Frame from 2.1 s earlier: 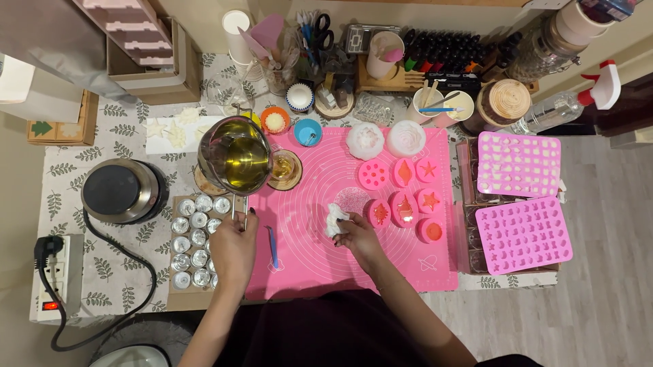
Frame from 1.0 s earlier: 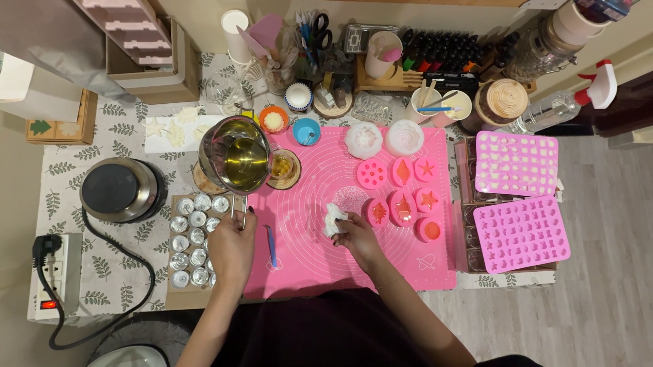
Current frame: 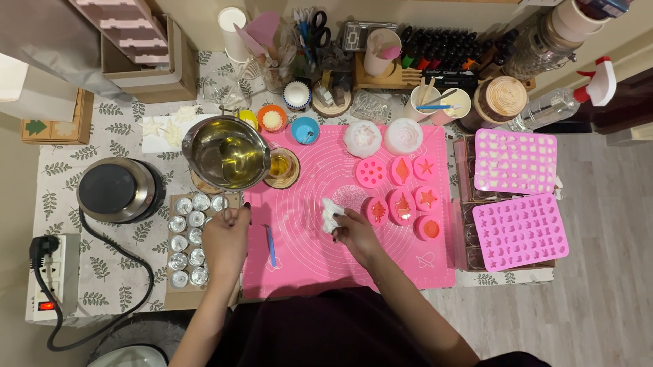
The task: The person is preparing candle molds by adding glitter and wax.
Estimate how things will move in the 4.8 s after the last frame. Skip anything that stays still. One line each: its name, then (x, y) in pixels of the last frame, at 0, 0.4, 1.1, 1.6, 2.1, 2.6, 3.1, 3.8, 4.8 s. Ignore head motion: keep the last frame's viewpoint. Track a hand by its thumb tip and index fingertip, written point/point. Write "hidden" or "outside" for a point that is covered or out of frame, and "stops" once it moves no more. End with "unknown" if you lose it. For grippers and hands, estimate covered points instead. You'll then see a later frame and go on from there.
steel melting pot with wire handle: (225, 154) (222, 156) (209, 154) (206, 158) (196, 163) (80, 189) (33, 196) (43, 194) (43, 194)
crumpled white tissue: (332, 214) (306, 173) (270, 151) (266, 158) (265, 179) (305, 224) (225, 234) (202, 246) (200, 246)
left hand: (245, 210)/(246, 220) (243, 212)/(247, 221) (235, 213)/(239, 225) (237, 218)/(244, 229) (231, 224)/(237, 235) (132, 236)/(141, 245) (82, 245)/(93, 252) (192, 274)/(189, 249) (193, 253)/(201, 256)
right hand: (339, 218)/(335, 215) (311, 174)/(311, 169) (281, 148)/(274, 146) (264, 146)/(265, 149) (266, 163)/(260, 165) (315, 221)/(305, 218) (233, 231)/(221, 220) (211, 249)/(199, 240) (218, 256)/(214, 246)

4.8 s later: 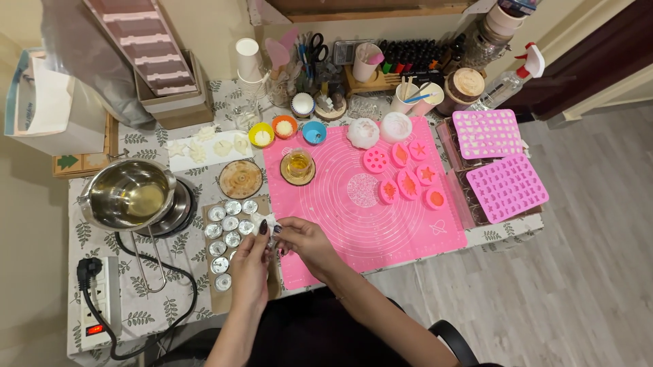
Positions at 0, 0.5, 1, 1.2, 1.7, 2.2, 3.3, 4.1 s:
crumpled white tissue: (265, 225) (246, 230) (237, 242) (239, 236) (255, 225) (290, 219) (325, 175) (350, 171)
small glass beaker of melted wax: (297, 164) (297, 164) (300, 160) (301, 160) (351, 190) (369, 233) (425, 164) (412, 158)
left hand: (262, 231)/(267, 234) (242, 234)/(248, 238) (233, 246)/(239, 247) (237, 241)/(243, 242) (248, 233)/(253, 237) (288, 224)/(290, 221) (326, 178)/(326, 176) (352, 175)/(352, 173)
right hand: (281, 232)/(275, 226) (303, 172)/(316, 149) (296, 168)/(306, 141) (297, 168)/(308, 143) (347, 201)/(361, 175) (368, 245)/(375, 219) (431, 173)/(440, 152) (412, 166)/(416, 143)

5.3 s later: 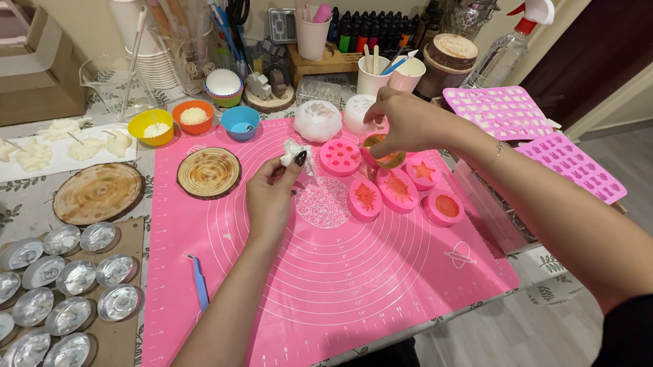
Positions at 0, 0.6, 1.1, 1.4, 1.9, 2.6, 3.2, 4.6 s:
crumpled white tissue: (297, 156) (297, 156) (297, 157) (298, 156) (298, 156) (299, 156) (299, 155) (159, 160)
small glass beaker of melted wax: (383, 145) (381, 147) (380, 148) (379, 147) (378, 147) (376, 148) (379, 137) (247, 163)
left hand: (300, 158)/(298, 159) (300, 159)/(299, 160) (301, 160)/(300, 159) (301, 161)/(299, 159) (300, 160)/(300, 160) (302, 160)/(301, 159) (302, 159)/(302, 159) (161, 165)/(165, 170)
right hand: (371, 152)/(370, 122) (369, 156)/(368, 124) (370, 158)/(367, 124) (371, 159)/(365, 126) (368, 160)/(365, 126) (367, 161)/(363, 127) (372, 144)/(373, 115) (236, 167)/(238, 127)

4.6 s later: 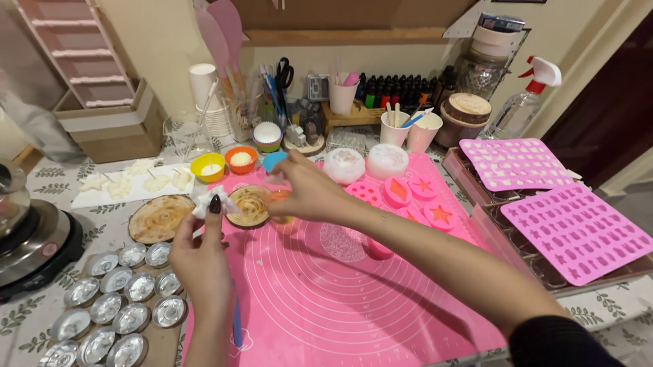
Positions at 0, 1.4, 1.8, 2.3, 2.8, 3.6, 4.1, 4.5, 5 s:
crumpled white tissue: (212, 202) (302, 200) (308, 206) stops
small glass beaker of melted wax: (281, 207) (242, 192) stops
long thin metal spoon: hidden (414, 94) (399, 153) (387, 204) (383, 193) (390, 187) (379, 174) (387, 186) (382, 188)
left hand: (214, 206)/(216, 210) (305, 209)/(302, 203) (311, 214)/(308, 208) (312, 218)/(311, 211) stops
right hand: (271, 210)/(275, 176) (429, 73)/(430, 78) (446, 138)/(431, 132) (415, 192)/(408, 190) (404, 175)/(397, 173) (408, 168)/(402, 168) (399, 158)/(392, 156) (405, 167)/(398, 165) (400, 168)/(392, 166)

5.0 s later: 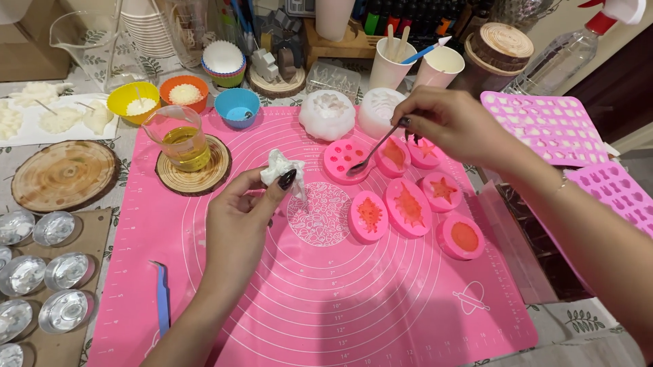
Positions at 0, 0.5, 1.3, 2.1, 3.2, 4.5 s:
long thin metal spoon: (380, 146) (378, 145) (365, 139) (369, 144) (383, 139) (351, 152)
right hand: (407, 122)/(397, 117) (405, 121)/(395, 117) (394, 118)/(386, 117) (397, 124)/(388, 122) (429, 123)/(411, 126) (349, 129)/(360, 134)

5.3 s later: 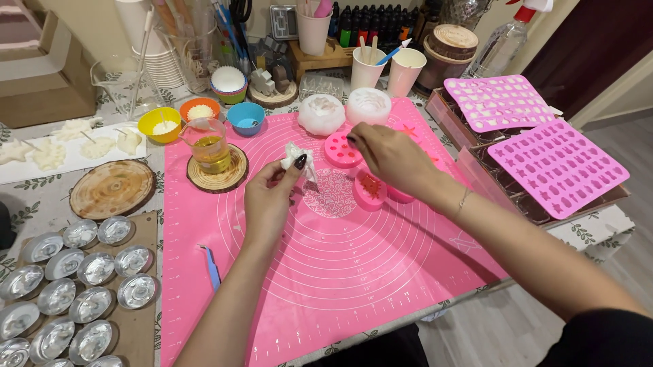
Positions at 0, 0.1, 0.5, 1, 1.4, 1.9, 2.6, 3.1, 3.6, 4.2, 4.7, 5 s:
long thin metal spoon: (353, 142) (355, 142) (357, 141) (352, 143) (372, 142) (352, 147) (359, 136) (360, 136) (360, 131) stops
right hand: (353, 143)/(358, 136) (358, 142)/(360, 137) (364, 151)/(363, 141) (367, 153)/(363, 142) (377, 137)/(379, 132) (340, 128)/(351, 130) (359, 93)/(368, 118) (374, 93)/(374, 117) (380, 94)/(375, 114) (388, 93)/(382, 114) stops

